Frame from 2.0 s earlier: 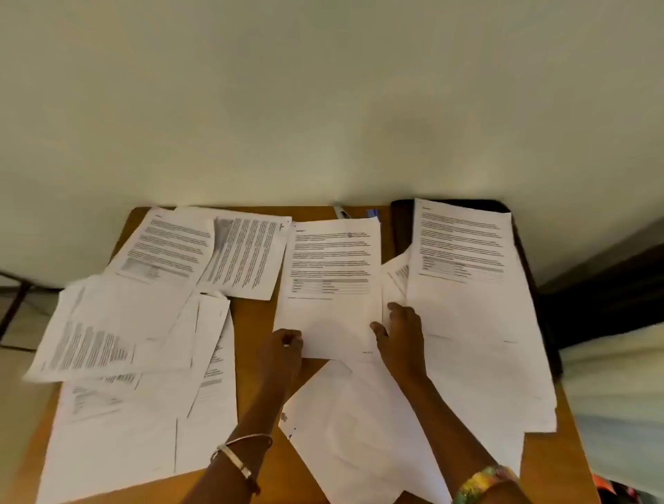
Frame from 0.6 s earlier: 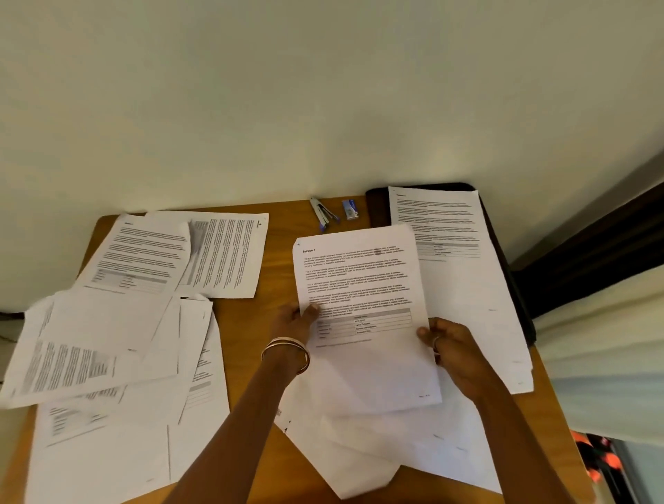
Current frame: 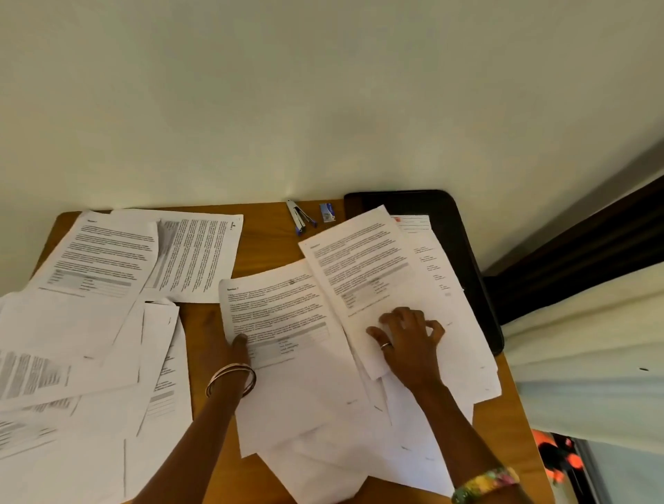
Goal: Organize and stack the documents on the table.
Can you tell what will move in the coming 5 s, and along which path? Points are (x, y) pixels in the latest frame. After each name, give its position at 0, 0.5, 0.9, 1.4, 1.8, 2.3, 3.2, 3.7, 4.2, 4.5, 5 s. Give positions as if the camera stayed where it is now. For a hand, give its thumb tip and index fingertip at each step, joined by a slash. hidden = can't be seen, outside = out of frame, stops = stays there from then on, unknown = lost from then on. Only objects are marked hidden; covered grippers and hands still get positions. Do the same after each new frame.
printed sheet with pen mark: (290, 353) (301, 336) (263, 327) stops
printed sheet with table: (368, 288) (368, 291) (369, 283) (338, 304) (337, 299) (348, 293) (340, 309) (370, 312) (414, 303) stops
printed sheet with table: (451, 307) (451, 307) (451, 307) (451, 307) (451, 307) (444, 309) (469, 307) (488, 301) (515, 287) (477, 294) (476, 297)
left hand: (245, 329)/(219, 315) (272, 326)/(261, 305) (293, 322)/(280, 303) (295, 295)/(290, 288) (291, 297)/(274, 283) (295, 339)/(280, 306) (332, 388)/(344, 341) (359, 362)/(361, 334) (378, 377)/(394, 331) (376, 377)/(387, 326) (373, 370)/(383, 323)
right hand: (373, 326)/(382, 324) (391, 311)/(437, 289) (397, 301)/(413, 295) (377, 330)/(378, 312) (370, 319)/(380, 303) (412, 319)/(437, 308) (510, 294)/(513, 305) (512, 294)/(531, 296) (536, 325)/(559, 312) (490, 337)/(502, 326) (487, 336)/(500, 326)

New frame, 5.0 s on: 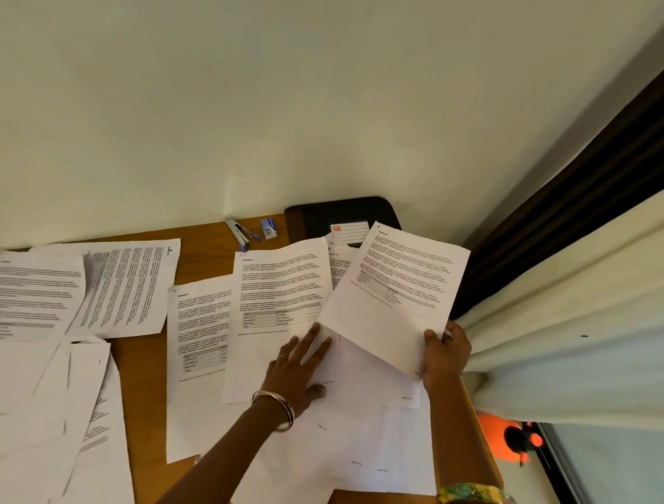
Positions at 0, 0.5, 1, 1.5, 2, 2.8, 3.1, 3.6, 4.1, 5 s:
printed sheet with pen mark: (202, 364) (202, 364) (202, 364) (202, 364) (202, 364) (202, 364) (202, 364) (202, 364) (175, 343) (209, 316)
printed sheet with table: (396, 296) (289, 340) (265, 342) (270, 331) (272, 324) (245, 333) (245, 333) (245, 333) (250, 335) (261, 332)
printed sheet with paragraphs: hidden (384, 310) (374, 325) (376, 350) (376, 386) stops
printed text sheet: hidden hidden hidden hidden hidden hidden hidden (341, 283) (364, 274) (364, 274)
printed text sheet: hidden hidden (324, 251) (324, 251) (337, 246) (324, 282) (332, 280) (322, 248) stops
title page with bold heading: (262, 489) (262, 489) (262, 489) (262, 489) (262, 489) (262, 489) (262, 489) (262, 489) (262, 489) (269, 477)
left hand: (321, 382)/(327, 333) (254, 361)/(250, 352) (232, 362)/(215, 353) (320, 338)/(311, 291) (325, 352)/(321, 298) (310, 308)/(305, 283) (314, 300)/(302, 270) (279, 310)/(276, 291) (208, 393)/(181, 367) (242, 479)/(205, 443)
right hand: (427, 332)/(438, 321) (364, 331)/(370, 320) (355, 314)/(378, 291) (348, 290)/(352, 294) (346, 267)/(349, 266) (321, 287)/(332, 266) (340, 270)/(343, 271) (346, 241)/(350, 238) (300, 359)/(303, 324) (271, 421)/(276, 390)

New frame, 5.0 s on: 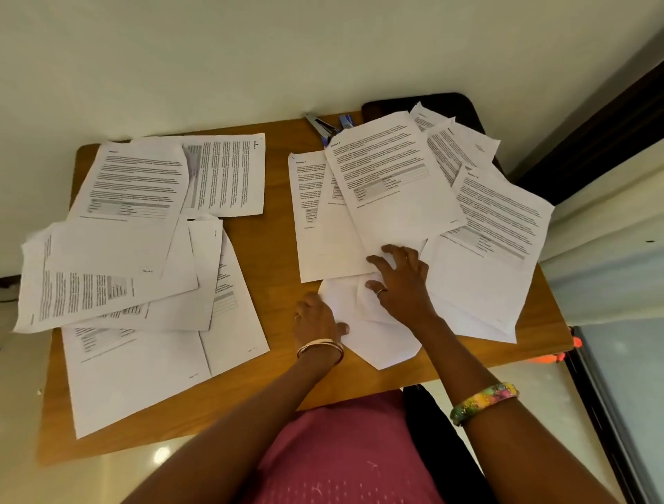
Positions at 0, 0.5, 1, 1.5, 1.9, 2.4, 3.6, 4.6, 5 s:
printed sheet with table: (392, 182) (409, 141) stops
title page with bold heading: (368, 327) (363, 291) (384, 200) (385, 235) (388, 252) (385, 248) (358, 233) (343, 261) (335, 282)
left hand: (349, 325)/(313, 299) (327, 273)/(326, 271) (275, 194)/(270, 183) (334, 246)/(320, 228) (339, 274)/(326, 268) (350, 201)/(312, 176) (349, 158)/(347, 187) (320, 170)/(323, 179) (326, 175)/(344, 196)
right hand: (370, 284)/(374, 259) (364, 335)/(369, 284) (438, 195)/(439, 173) (435, 199)/(438, 182) (434, 213)/(446, 191) (422, 177)/(419, 175) (364, 177)/(365, 151) (368, 155)/(372, 135) (335, 163)/(339, 172)

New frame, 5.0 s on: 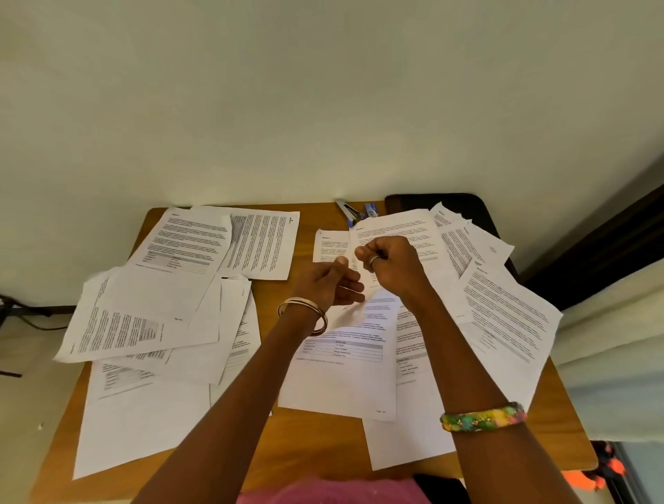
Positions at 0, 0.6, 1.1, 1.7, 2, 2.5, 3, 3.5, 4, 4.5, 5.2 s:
title page with bold heading: (342, 353) (341, 340) (342, 335) (336, 348) (332, 360) (316, 366) (308, 378) (320, 381) (286, 345) (335, 365) (330, 369)
white printed page: (420, 390) (420, 390) (420, 390) (420, 390) (420, 390) (420, 390) (420, 390) (420, 390) (407, 369) (424, 354) (414, 357)
left hand: (345, 257)/(359, 275) (311, 302)/(297, 296) (315, 280)/(312, 291) (335, 284)/(333, 291) (332, 281)/(329, 278) (325, 291)/(324, 292) (302, 285)/(297, 291) (300, 317)/(292, 315) (253, 311)/(250, 313) (286, 328)/(281, 333) (285, 338)/(280, 341)
right hand: (354, 247)/(357, 254) (364, 321)/(367, 301) (366, 308)/(370, 294) (338, 245)/(339, 252) (323, 256)/(335, 274) (329, 263)/(332, 279) (339, 275)/(345, 296) (386, 289)/(393, 293) (391, 343)/(390, 303) (403, 312)/(410, 299) (373, 284)/(370, 280)

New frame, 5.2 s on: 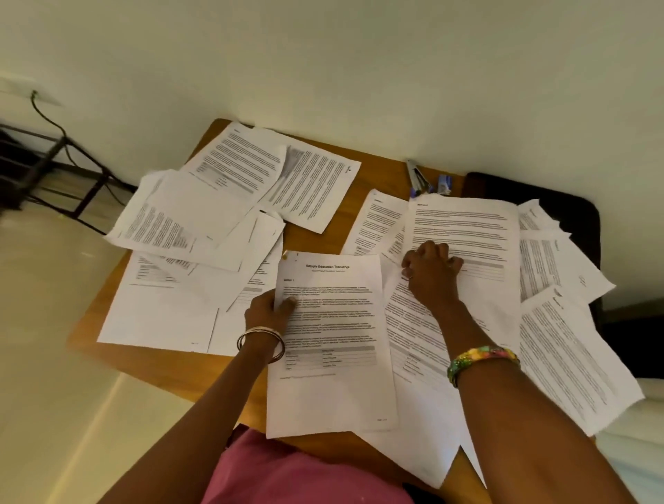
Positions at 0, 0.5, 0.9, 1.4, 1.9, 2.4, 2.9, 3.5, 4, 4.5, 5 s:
printed sheet with table: (465, 265) (465, 265) (465, 265) (465, 265) (465, 265) (465, 265) (465, 265) (465, 265) (465, 265) (465, 265) (456, 277)
title page with bold heading: (330, 341) (346, 374) (325, 359) (334, 358) (373, 343) (359, 344) (353, 339) (342, 315) (339, 322) (354, 324) (314, 298)
white printed page: (420, 369) (432, 360) (408, 400) (414, 347) (400, 255) (373, 263) (368, 260) (375, 237) (371, 222) (371, 214) hidden
left hand: (295, 293)/(291, 294) (349, 321)/(351, 317) (318, 301)/(319, 291) (334, 295)/(339, 285) (389, 282)/(384, 287) (370, 283)/(369, 281) (361, 280)/(362, 273) (323, 256)/(324, 250) (344, 264)/(320, 197) (361, 263)/(350, 251) (288, 253)/(281, 253)
right hand: (411, 269)/(410, 264) (425, 288)/(426, 270) (406, 292)/(414, 265) (430, 260)/(421, 247) (418, 250)/(406, 227) (387, 229)/(384, 229) (387, 226)/(382, 230) (451, 273)/(446, 260) (397, 254)/(418, 216) (407, 241)/(407, 248) (418, 286)/(427, 272)

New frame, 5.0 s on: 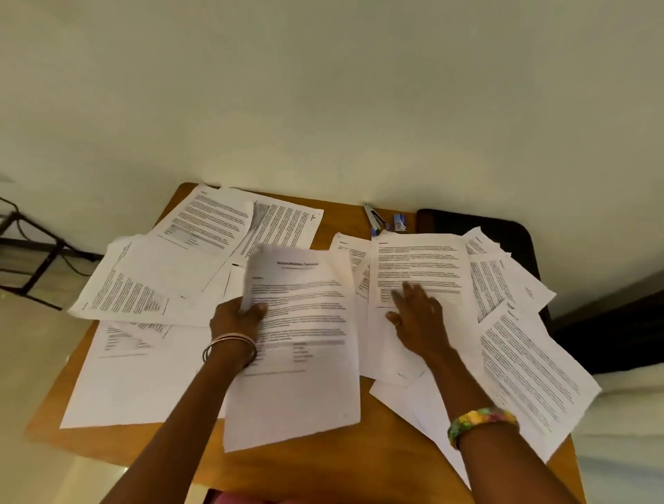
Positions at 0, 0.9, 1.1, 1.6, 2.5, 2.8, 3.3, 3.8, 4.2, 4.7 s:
printed sheet with table: (364, 286) (364, 286) (364, 286) (364, 286) (379, 290) (414, 285) (412, 315) stops
printed sheet with table: (423, 303) (417, 344) (416, 344) (414, 351) (419, 412) stops
printed sheet with paragraphs: (524, 382) (524, 382) (524, 382) (524, 382) (524, 382) (524, 382) (505, 403) (504, 402) (509, 388) (509, 388)
printed text sheet: (506, 286) (506, 286) (506, 286) (506, 286) (506, 286) (506, 286) (506, 286) (506, 286) (476, 275) (474, 284)
title page with bold heading: (296, 343) (305, 348) (304, 345) (305, 334) (309, 335) (315, 338) (353, 354) (364, 361) (361, 346) (365, 341)
left hand: (265, 302)/(258, 303) (268, 312)/(264, 312) (270, 307)/(268, 309) (260, 303)/(257, 304) (265, 300)/(262, 302) (280, 301)/(272, 301) (325, 308)/(315, 308) (334, 316)/(327, 315) (329, 307)/(320, 309) (332, 302)/(325, 303)
right hand: (391, 316)/(397, 302) (381, 324)/(387, 307) (380, 322)/(387, 304) (368, 302)/(380, 288) (385, 306)/(395, 294) (392, 299)/(396, 283) (449, 351)/(456, 334) (460, 325)/(470, 307) (452, 295)/(461, 279) (450, 307)/(451, 296)

